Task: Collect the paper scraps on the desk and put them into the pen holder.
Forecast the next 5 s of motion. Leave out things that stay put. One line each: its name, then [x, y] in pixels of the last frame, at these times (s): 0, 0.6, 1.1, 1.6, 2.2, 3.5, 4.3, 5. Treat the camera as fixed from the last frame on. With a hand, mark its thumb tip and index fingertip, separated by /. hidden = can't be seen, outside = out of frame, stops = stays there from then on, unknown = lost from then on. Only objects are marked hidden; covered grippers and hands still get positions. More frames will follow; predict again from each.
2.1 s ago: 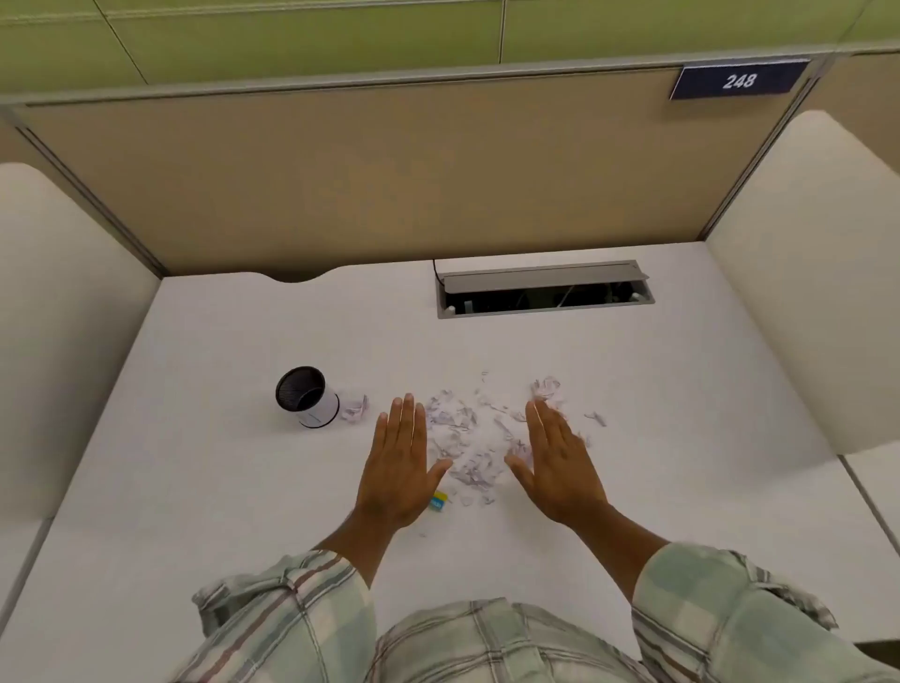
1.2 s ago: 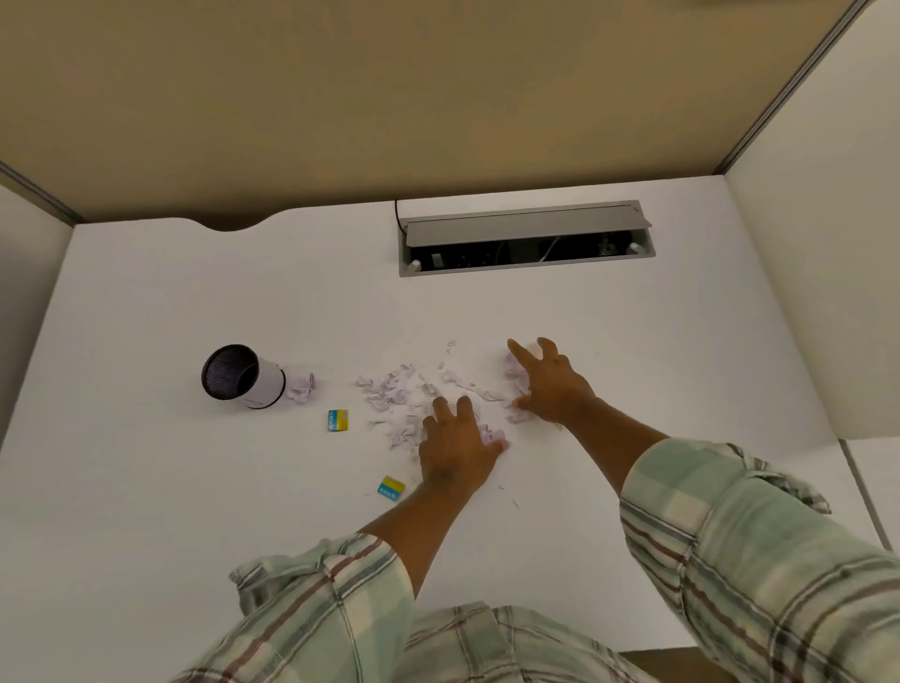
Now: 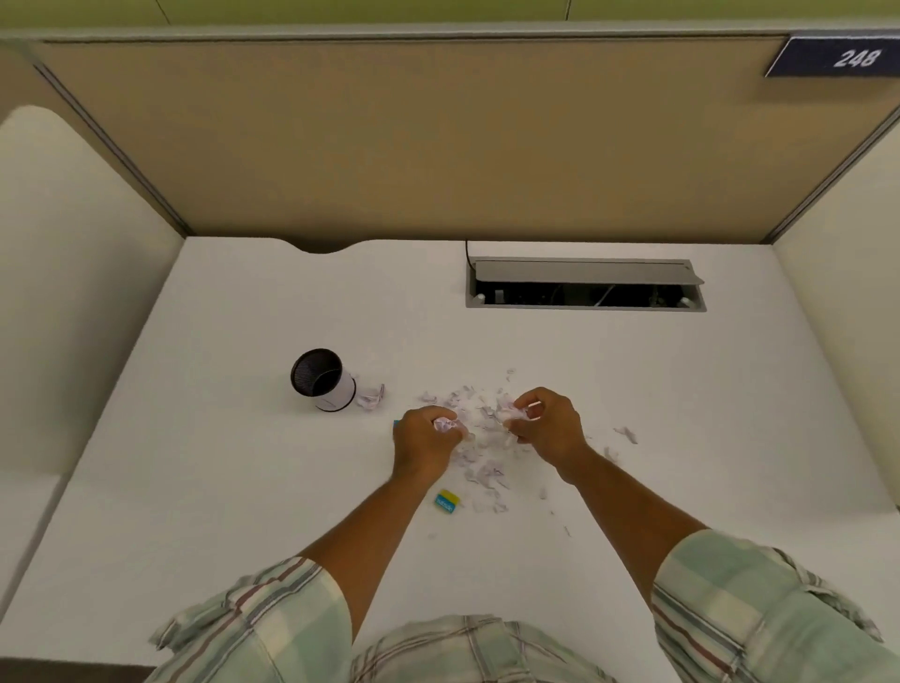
crumpled white paper scraps: [517, 413] [347, 363] [321, 368] [320, 379] [320, 379] hidden hidden hidden
crumpled white paper piece: [370, 397] [370, 397] [370, 397] [370, 397] [369, 396] [319, 371] [311, 386] [315, 381]
left hand: [459, 430]/[453, 423] [320, 369]/[309, 361] [271, 376]/[280, 360] [269, 388]/[277, 370] [342, 427]/[330, 425] [284, 371]/[292, 363] [299, 382]/[310, 382] [344, 424]/[343, 410]
right hand: [500, 424]/[512, 413] [330, 375]/[345, 361] [315, 381]/[319, 365] [345, 347]/[344, 345] [359, 402]/[371, 391] [316, 366]/[319, 353] [310, 387]/[309, 383] [442, 401]/[441, 387]

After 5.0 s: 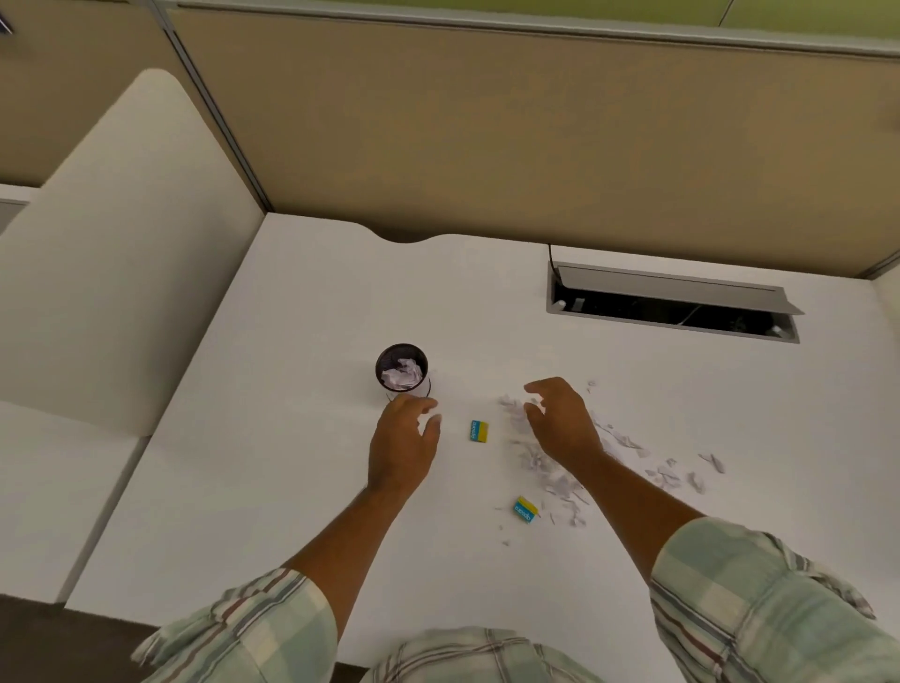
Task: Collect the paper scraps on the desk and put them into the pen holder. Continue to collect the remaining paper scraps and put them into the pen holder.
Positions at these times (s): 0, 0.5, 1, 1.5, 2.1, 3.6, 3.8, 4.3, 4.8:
bunch of shredded paper scraps: [555, 476] [555, 476] [579, 433] [568, 437] [564, 462] [396, 363] stops
left hand: [440, 421]/[438, 406] [544, 473]/[502, 418] [591, 489]/[530, 407] [582, 482]/[548, 423] [552, 458]/[550, 462] [390, 365]/[381, 366] [387, 365]/[377, 352] [375, 369]/[384, 362] [371, 377]/[373, 366]
right hand: [536, 408]/[535, 393] [677, 462]/[707, 447] [633, 430]/[657, 425] [557, 446]/[568, 405] [571, 466]/[573, 466] [401, 366]/[403, 357] [406, 360]/[404, 351] [414, 371]/[411, 376] [396, 410]/[388, 372]

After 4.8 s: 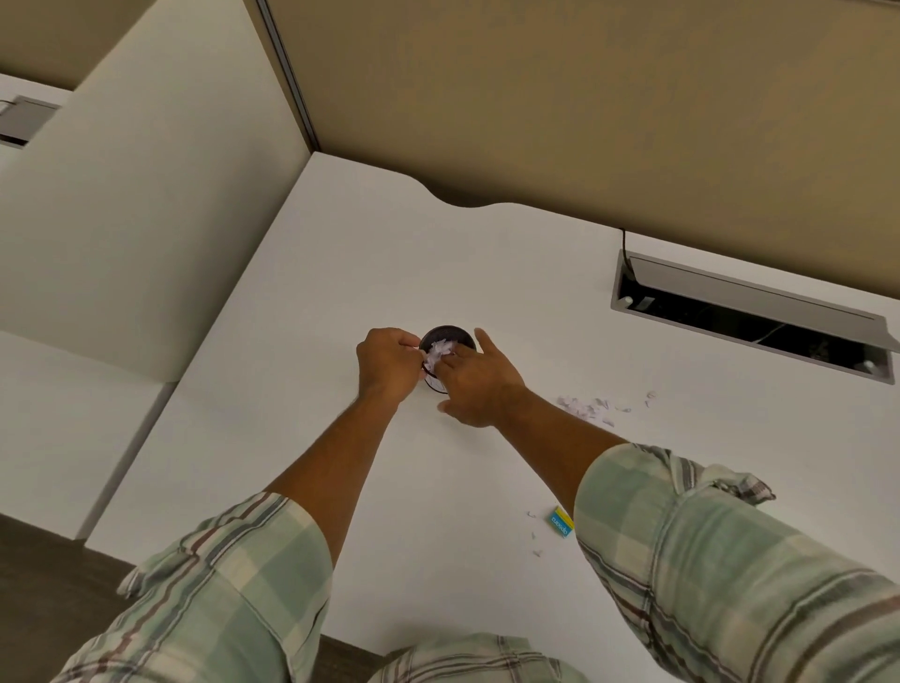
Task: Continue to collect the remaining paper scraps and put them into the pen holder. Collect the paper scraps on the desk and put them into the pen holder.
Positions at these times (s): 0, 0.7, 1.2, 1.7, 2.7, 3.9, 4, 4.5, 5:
bunch of small paper scraps: hidden hidden [600, 502] [600, 502] [597, 522] [582, 516] [579, 515] [589, 518] [584, 493]
left hand: [415, 359]/[419, 347] [423, 358]/[427, 350] [421, 397]/[417, 382] [472, 419]/[461, 405] [499, 450]/[505, 454] [546, 536]/[543, 498] [547, 536]/[546, 492] [546, 520]/[541, 511] [537, 517]/[534, 504]
right hand: [440, 399]/[433, 354] [471, 385]/[448, 363] [585, 397]/[576, 385] [648, 394]/[670, 388] [591, 487]/[584, 469] [609, 529]/[597, 510] [607, 527]/[596, 510] [613, 527]/[604, 515] [570, 574]/[567, 490]

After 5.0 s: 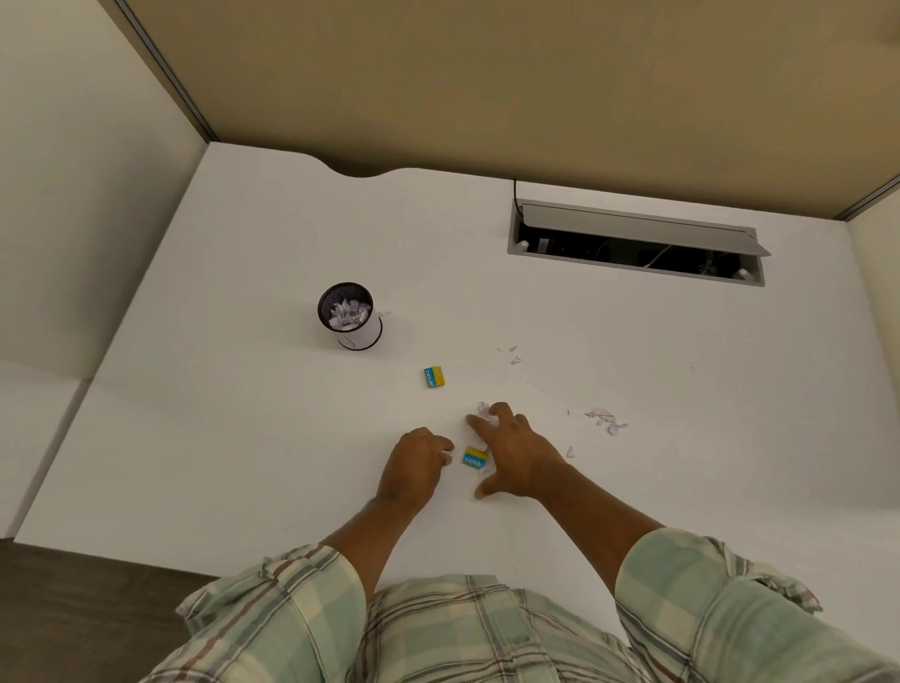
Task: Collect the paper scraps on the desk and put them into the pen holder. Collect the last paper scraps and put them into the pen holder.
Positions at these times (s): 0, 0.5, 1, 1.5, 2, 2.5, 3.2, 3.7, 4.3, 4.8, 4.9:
bunch of small paper scraps: [488, 420] [492, 436] [511, 427] [444, 360] [340, 293] [342, 308] [349, 309] stops
bunch of small paper scraps: hidden hidden hidden [517, 453] [517, 453] [517, 453] [517, 453] [517, 453] [526, 451] [537, 459] [540, 461]
left hand: [446, 447]/[446, 437] [445, 449]/[445, 439] [416, 465]/[433, 456] [368, 379]/[373, 375] [327, 310]/[332, 306] [324, 312]/[327, 308] [319, 315]/[332, 310] [430, 384]/[434, 388] [544, 477]/[511, 423] [542, 471]/[536, 440] [541, 466]/[535, 447]
right hand: [479, 491]/[474, 420] [493, 445]/[497, 440] [506, 439]/[509, 437] [434, 375]/[443, 371] [346, 304]/[347, 304] [337, 292]/[345, 286] [418, 302]/[416, 306] [569, 393]/[560, 394] [601, 439]/[618, 409] [574, 456]/[566, 427] [576, 451]/[567, 437]

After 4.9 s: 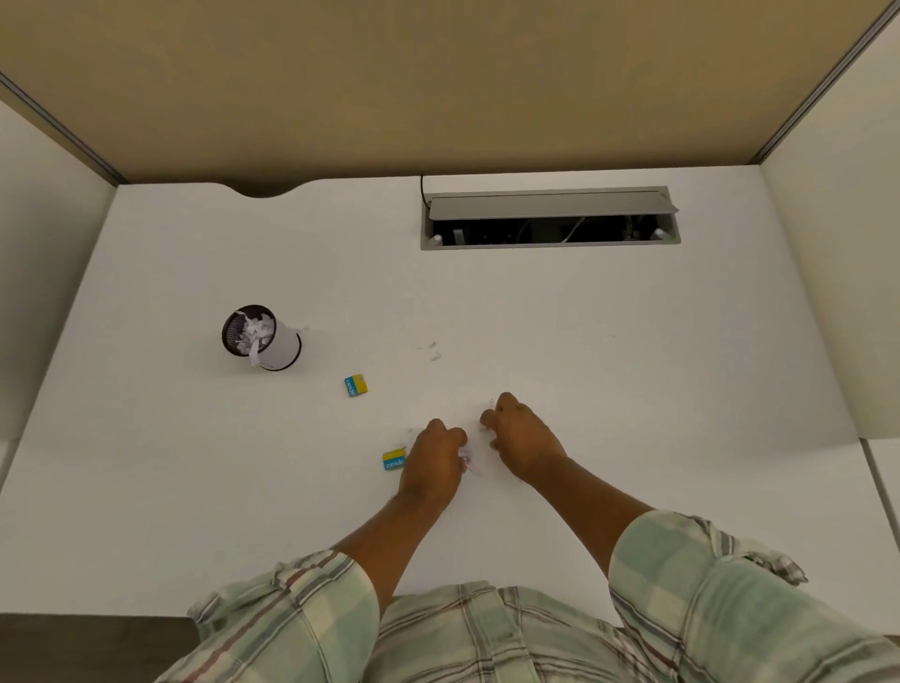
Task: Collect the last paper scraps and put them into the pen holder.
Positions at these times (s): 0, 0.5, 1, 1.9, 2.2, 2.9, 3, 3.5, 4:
bunch of small paper scraps: [471, 453] [475, 456] [421, 416] [239, 329] [244, 331] stops
left hand: [466, 458]/[461, 440] [454, 457]/[458, 455] [402, 423]/[404, 419] [222, 338]/[223, 343] [217, 339]/[223, 336] [198, 347]/[206, 337] [209, 357]/[212, 346] [251, 371]/[240, 349] [254, 372]/[240, 349]
right hand: [500, 438]/[492, 425] [497, 446]/[494, 447] [437, 422]/[441, 418] [254, 322]/[247, 323] [259, 322]/[261, 320] [311, 321]/[309, 321] [310, 323]/[310, 322] [307, 325]/[308, 326] [277, 299]/[278, 303]

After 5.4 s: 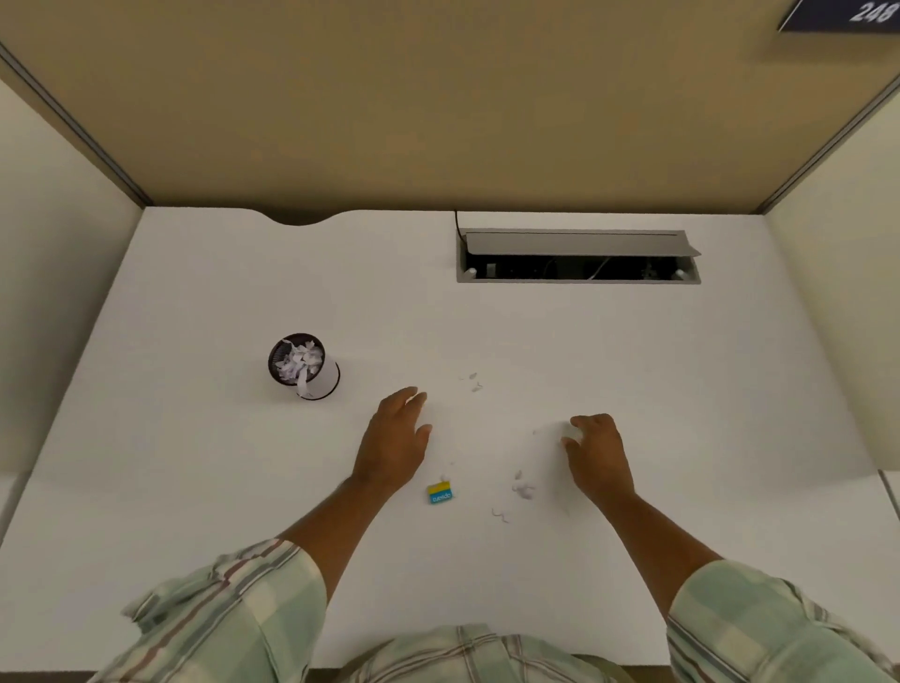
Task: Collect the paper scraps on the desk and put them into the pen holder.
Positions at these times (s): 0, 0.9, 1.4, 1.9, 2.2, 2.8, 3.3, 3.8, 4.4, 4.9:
pinch of tiny paper scraps: [522, 489] [503, 461] [516, 491] [504, 480] [503, 480] [494, 459] [476, 462] [477, 466] [439, 427] [297, 354]
left hand: [427, 423]/[419, 392] [480, 469]/[486, 445] [444, 476]/[440, 479] [457, 461]/[459, 461] [466, 486]/[448, 468] [464, 475]/[461, 450] [465, 485]/[468, 458] [459, 473]/[461, 466] [422, 433]/[425, 438] [283, 361]/[287, 361]
right hand: [570, 441]/[574, 425] [539, 491]/[533, 460] [594, 497]/[581, 504] [523, 483]/[525, 479] [501, 530]/[526, 510] [501, 482]/[522, 463] [494, 468]/[489, 459] [495, 460]/[488, 461] [443, 432]/[449, 428] [302, 353]/[303, 348]

